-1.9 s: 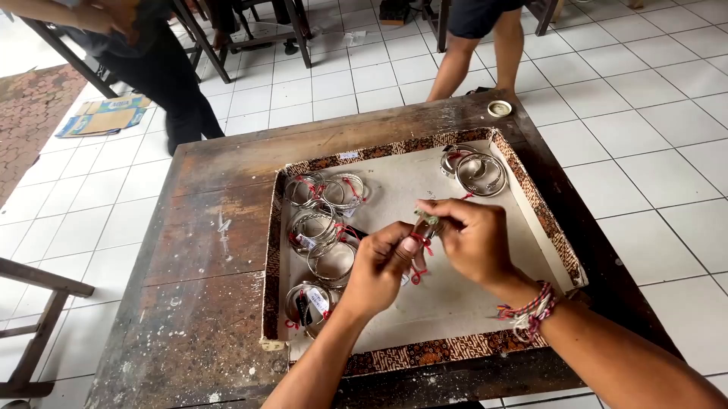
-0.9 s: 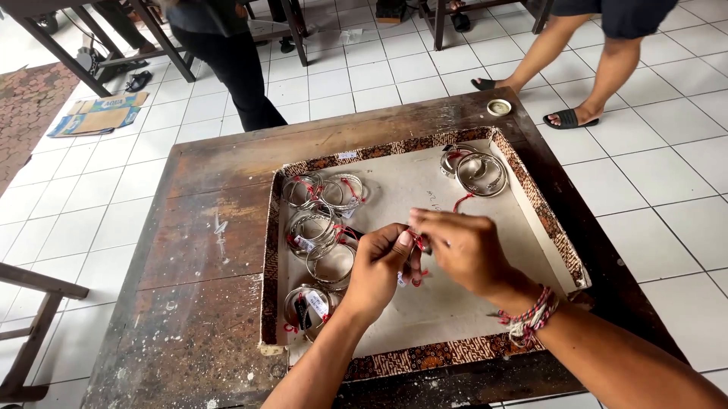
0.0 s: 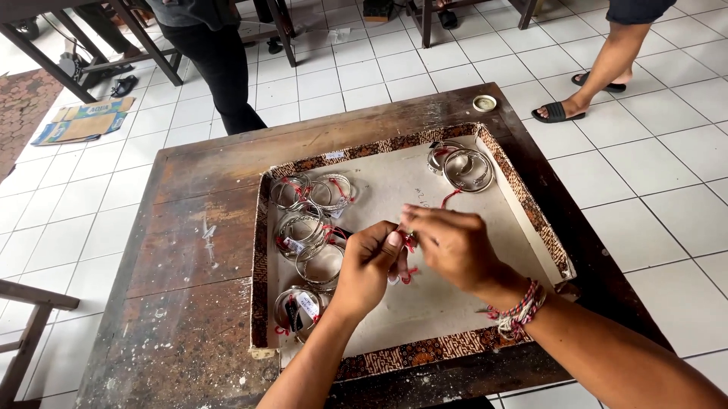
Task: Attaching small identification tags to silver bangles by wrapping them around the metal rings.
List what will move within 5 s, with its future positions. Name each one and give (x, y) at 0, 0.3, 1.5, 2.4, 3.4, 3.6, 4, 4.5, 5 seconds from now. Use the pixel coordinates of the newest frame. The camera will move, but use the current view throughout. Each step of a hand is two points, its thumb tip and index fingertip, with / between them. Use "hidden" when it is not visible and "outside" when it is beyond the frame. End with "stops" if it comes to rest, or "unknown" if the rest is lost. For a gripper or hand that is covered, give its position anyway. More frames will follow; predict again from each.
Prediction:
wide silver bangle with red string: (407, 239) (406, 234) (416, 226) (420, 224) (398, 238) (396, 226) (389, 224) (408, 234) (410, 234)
small green polishing cloth: (411, 215) (408, 225) (417, 210) (416, 207) (403, 233) (405, 221) (405, 226) (411, 226) (414, 225)
left hand: (398, 234)/(407, 255) (403, 234)/(410, 254) (412, 238)/(419, 255) (421, 245)/(425, 260) (394, 231)/(394, 264) (390, 228)/(395, 255) (384, 223)/(393, 249) (410, 240)/(415, 262) (406, 235)/(419, 256)
right hand: (413, 224)/(400, 223) (412, 222)/(401, 216) (411, 210)/(408, 209) (414, 211)/(405, 202) (406, 236)/(400, 223) (413, 221)/(411, 213) (409, 232)/(398, 219) (417, 215)/(410, 219) (425, 214)/(413, 214)

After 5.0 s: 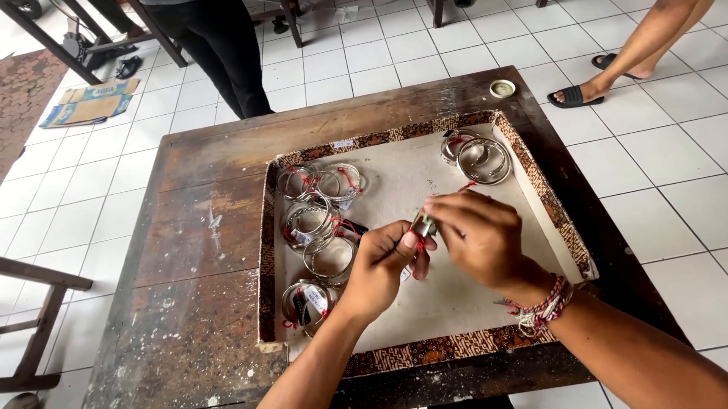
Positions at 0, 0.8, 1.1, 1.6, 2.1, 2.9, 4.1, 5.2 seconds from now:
wide silver bangle with red string: (422, 229) (420, 230) (418, 229) (413, 225) (415, 231) (420, 221) (422, 256) (426, 273)
small green polishing cloth: (427, 220) (419, 219) (412, 212) (419, 216) (414, 218) (427, 201) (440, 248) (451, 267)
left hand: (418, 231)/(432, 254) (419, 231)/(427, 259) (416, 232)/(427, 254) (408, 224)/(426, 243) (410, 227)/(426, 249) (420, 236)/(432, 251) (424, 250)/(424, 273) (411, 275)/(421, 298)
right hand: (438, 209)/(426, 209) (431, 215)/(421, 218) (426, 217)/(416, 218) (423, 214)/(418, 210) (422, 213)/(413, 211) (425, 211)/(421, 207) (434, 239)/(433, 243) (446, 267)/(451, 277)

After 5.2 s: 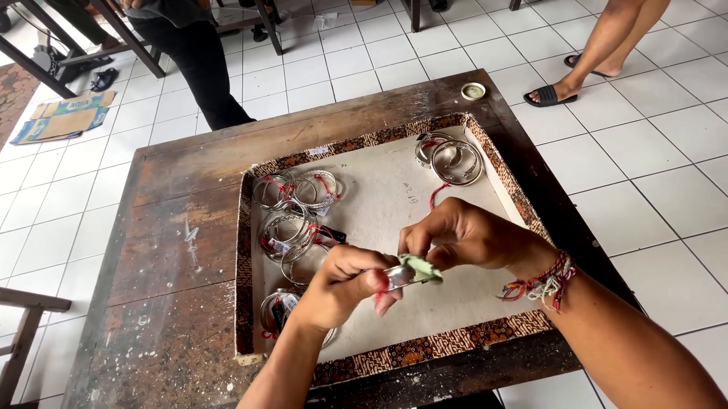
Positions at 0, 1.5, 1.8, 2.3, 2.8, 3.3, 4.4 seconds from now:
wide silver bangle with red string: (398, 276) (407, 268) (402, 258) (391, 260) (399, 267) stops
small green polishing cloth: (422, 268) (429, 259) (405, 252) (417, 260) (414, 260) stops
left hand: (383, 278)/(395, 301) (397, 266)/(397, 290) (400, 253)/(391, 283) (378, 251)/(391, 280) (396, 257)/(395, 285) (400, 261)/(391, 287) (400, 251)/(389, 282)
right hand: (416, 269)/(424, 279) (418, 264)/(433, 277) (396, 253)/(414, 271) (417, 265)/(423, 274) (412, 270)/(412, 275) (402, 265)/(405, 270) (402, 265)/(409, 275)

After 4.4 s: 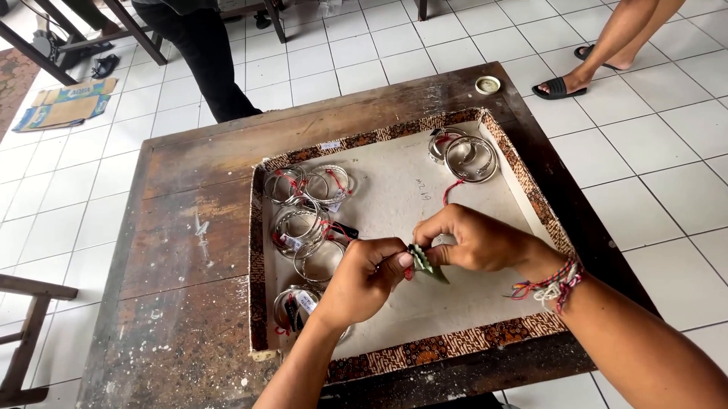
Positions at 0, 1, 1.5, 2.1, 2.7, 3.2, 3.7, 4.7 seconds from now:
small green polishing cloth: (425, 262) (437, 270) (443, 262) (433, 266) (436, 264) (434, 266) (447, 268) (435, 271)
left hand: (414, 249)/(403, 279) (420, 268)/(412, 287) (396, 259)/(399, 283) (417, 256)/(415, 277) (409, 258)/(406, 279) (420, 259)/(409, 286) (407, 268)/(411, 287) (418, 263)/(400, 290)
right hand: (415, 262)/(422, 272) (424, 273)/(433, 271) (441, 253)/(437, 267) (418, 263)/(424, 266) (424, 259)/(434, 267) (422, 267)/(421, 269) (450, 263)/(441, 265) (416, 269)/(431, 270)

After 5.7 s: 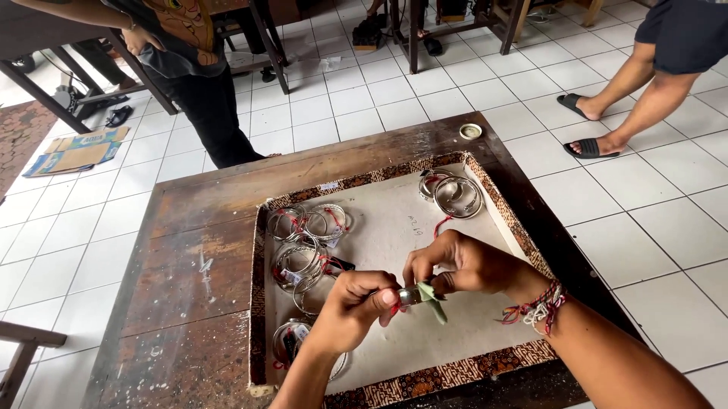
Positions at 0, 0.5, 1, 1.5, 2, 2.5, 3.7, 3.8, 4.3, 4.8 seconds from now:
wide silver bangle with red string: (408, 295) (409, 304) (408, 297) (403, 296) (403, 294) (405, 292) (381, 250) (392, 256) (400, 254) (404, 254)
small green polishing cloth: (431, 300) (437, 307) (427, 303) (424, 303) (424, 302) (423, 299) (401, 246) (403, 253) (395, 237) (397, 237)
left hand: (398, 293)/(394, 318) (392, 302)/(395, 325) (408, 293)/(402, 318) (403, 292)/(402, 311) (404, 289)/(401, 312) (408, 287)/(402, 309) (367, 249)/(382, 264) (386, 263)/(395, 280) (400, 272)/(413, 287) (400, 273)/(411, 287)
right hand: (425, 294)/(428, 298) (433, 301)/(432, 304) (419, 292)/(420, 303) (415, 289)/(415, 300) (410, 294)/(422, 304) (408, 302)/(419, 306) (403, 254)/(396, 237) (400, 256)/(397, 246) (407, 244)/(406, 229) (405, 244)/(404, 232)

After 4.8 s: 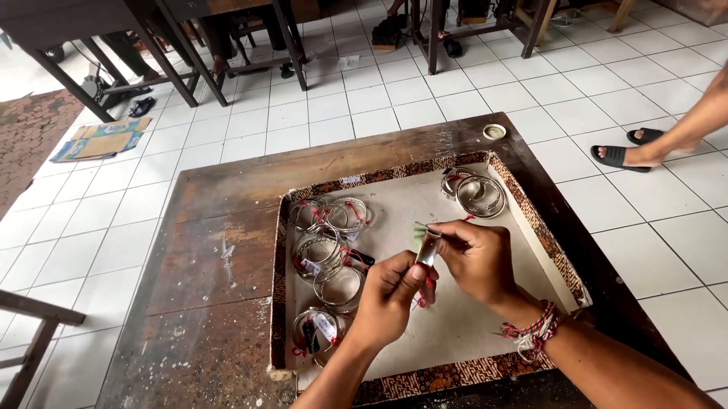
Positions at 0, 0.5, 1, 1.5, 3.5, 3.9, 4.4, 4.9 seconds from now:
wide silver bangle with red string: (428, 249) (429, 250) (421, 262) (423, 256) (430, 248) (435, 231) (429, 239) (422, 237)
small green polishing cloth: (421, 232) (416, 236) (411, 245) (416, 242) (424, 226) (434, 213) (430, 220) (425, 223)
right hand: (429, 239)/(428, 227) (423, 241)/(422, 234) (424, 253)/(415, 245) (436, 245)/(421, 239) (436, 229)/(434, 226) (450, 220)/(440, 211) (445, 225)/(434, 221) (436, 231)/(430, 222)

